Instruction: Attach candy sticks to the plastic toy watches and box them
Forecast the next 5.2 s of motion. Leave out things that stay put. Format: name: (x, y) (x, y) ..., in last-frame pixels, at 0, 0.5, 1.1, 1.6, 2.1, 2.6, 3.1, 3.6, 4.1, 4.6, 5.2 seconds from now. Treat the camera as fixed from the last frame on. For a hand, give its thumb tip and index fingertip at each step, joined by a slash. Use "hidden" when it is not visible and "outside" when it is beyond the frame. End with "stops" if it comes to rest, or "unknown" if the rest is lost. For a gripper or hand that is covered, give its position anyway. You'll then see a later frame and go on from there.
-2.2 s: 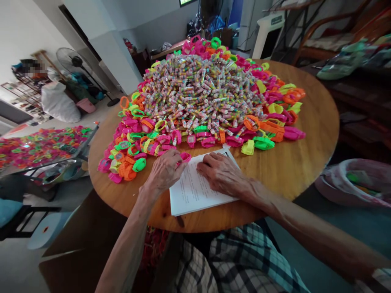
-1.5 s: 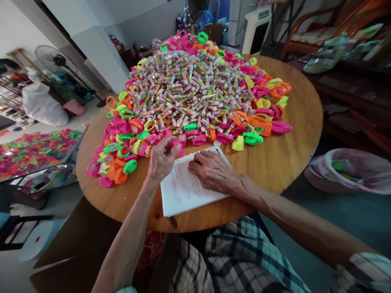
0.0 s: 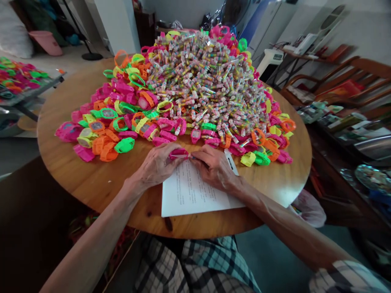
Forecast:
pink toy watch: (178, 153) (180, 154) (180, 154) (179, 154) (176, 153) (175, 149) (172, 154) (172, 154) (162, 150) hidden hidden
wrapped candy stick: (190, 157) (190, 157) (191, 156) (192, 156) (187, 157) (187, 153) (189, 162) (189, 164) (177, 154) hidden hidden
left hand: (185, 158)/(184, 153) (183, 158)/(184, 153) (183, 157)/(185, 153) (182, 158)/(185, 153) (179, 158)/(180, 152) (177, 155)/(178, 147) (177, 158)/(178, 152) (175, 158)/(179, 155) (166, 155)/(168, 149) unknown
right hand: (193, 159)/(190, 160) (195, 164)/(193, 165) (194, 164)/(192, 165) (192, 161)/(193, 160) (190, 157)/(189, 159) (189, 158)/(188, 161) (197, 104)/(201, 132) (153, 94)/(141, 75) (193, 135)/(193, 143) (182, 136)/(176, 134) (196, 168)/(196, 170)

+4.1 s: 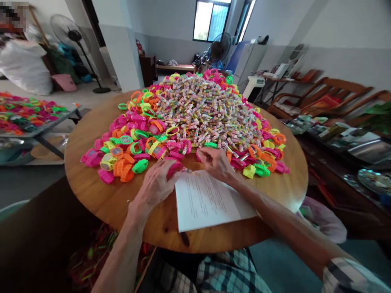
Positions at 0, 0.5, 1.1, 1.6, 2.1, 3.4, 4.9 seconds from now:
pink toy watch: (174, 159) (174, 159) (177, 159) (172, 173) (168, 179) (185, 171) (183, 169)
right hand: (200, 154)/(200, 160) (190, 155)/(184, 154) (205, 182)/(205, 184) (202, 180)/(201, 182) (205, 181)/(202, 183) (200, 176)/(200, 179) (190, 182)/(190, 183)

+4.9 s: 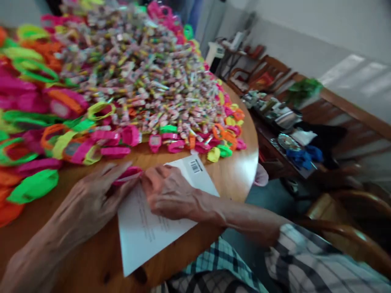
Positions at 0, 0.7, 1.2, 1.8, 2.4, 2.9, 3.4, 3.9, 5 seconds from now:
pink toy watch: (127, 175) (16, 271) hidden hidden hidden hidden hidden hidden hidden
yellow toy watch: (213, 155) (209, 159) (203, 165) (155, 98) (136, 128) stops
green toy watch: (34, 186) (34, 186) (34, 186) (52, 180) (120, 171) (126, 159) (132, 168) (129, 169) (134, 174)
wrapped candy stick: hidden hidden hidden hidden hidden (132, 133) (157, 179) hidden (147, 174)
left hand: (138, 177)/(140, 163) (41, 267)/(33, 249) outside (47, 189)/(54, 180) (115, 177)/(118, 171) (126, 164)/(119, 155) (125, 172)/(132, 150) (130, 168)/(125, 171) (138, 171)/(134, 175)

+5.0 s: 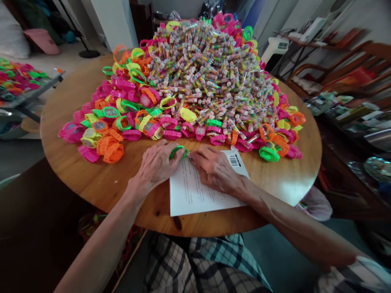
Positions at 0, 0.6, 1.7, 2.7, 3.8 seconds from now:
pink toy watch: (218, 139) (218, 139) (209, 136) (188, 154) (180, 150)
wrapped candy stick: hidden hidden hidden (211, 140) (195, 155)
left hand: (183, 150)/(178, 154) (182, 151)/(177, 156) (109, 198)/(100, 184) (196, 156)/(198, 144) (183, 153)/(185, 146)
right hand: (194, 161)/(190, 158) (192, 166)/(192, 169) (212, 138)/(209, 144) (217, 148)/(210, 152) (200, 159)/(197, 162)

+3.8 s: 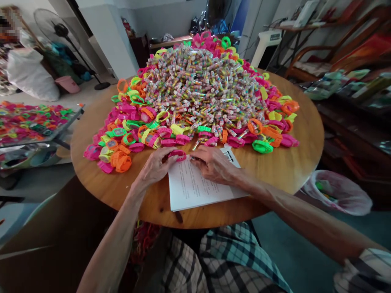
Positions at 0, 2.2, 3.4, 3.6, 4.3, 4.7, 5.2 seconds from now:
pink toy watch: (177, 155) hidden (107, 230) hidden hidden hidden hidden
green toy watch: (204, 129) (204, 129) (200, 122) (194, 125) (178, 150) (179, 151) (177, 155)
left hand: (178, 156)/(180, 151) (179, 156)/(180, 158) (99, 223)/(87, 221) (119, 210)/(110, 201) (184, 154)/(183, 139) (183, 153)/(178, 144) (180, 159)/(180, 150)
right hand: (194, 160)/(193, 163) (170, 158)/(160, 161) (201, 122)/(198, 122) (195, 119)/(194, 121) (201, 144)/(196, 149) (214, 144)/(208, 144) (188, 143)/(187, 145)

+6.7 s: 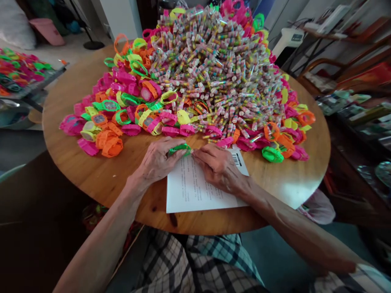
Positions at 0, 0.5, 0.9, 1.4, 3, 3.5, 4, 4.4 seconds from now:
green toy watch: (180, 149) (181, 148) (176, 148) (100, 178) hidden hidden hidden hidden
orange toy watch: (112, 146) (112, 146) (112, 146) (112, 146) (173, 138) (177, 142) (181, 146) (184, 148)
wrapped candy stick: (192, 151) (193, 150) (189, 150) (135, 176) hidden hidden hidden hidden
wrapped candy stick: hidden hidden hidden hidden hidden hidden (266, 103) (199, 153)
left hand: (186, 151)/(188, 143) (185, 149)/(188, 144) (184, 149)/(187, 144) (105, 176)/(112, 167) (182, 143)/(180, 130) unknown
right hand: (197, 159)/(191, 157) (198, 160)/(190, 158) (195, 163)/(196, 168) (213, 163)/(207, 155) (211, 124)/(204, 123) unknown

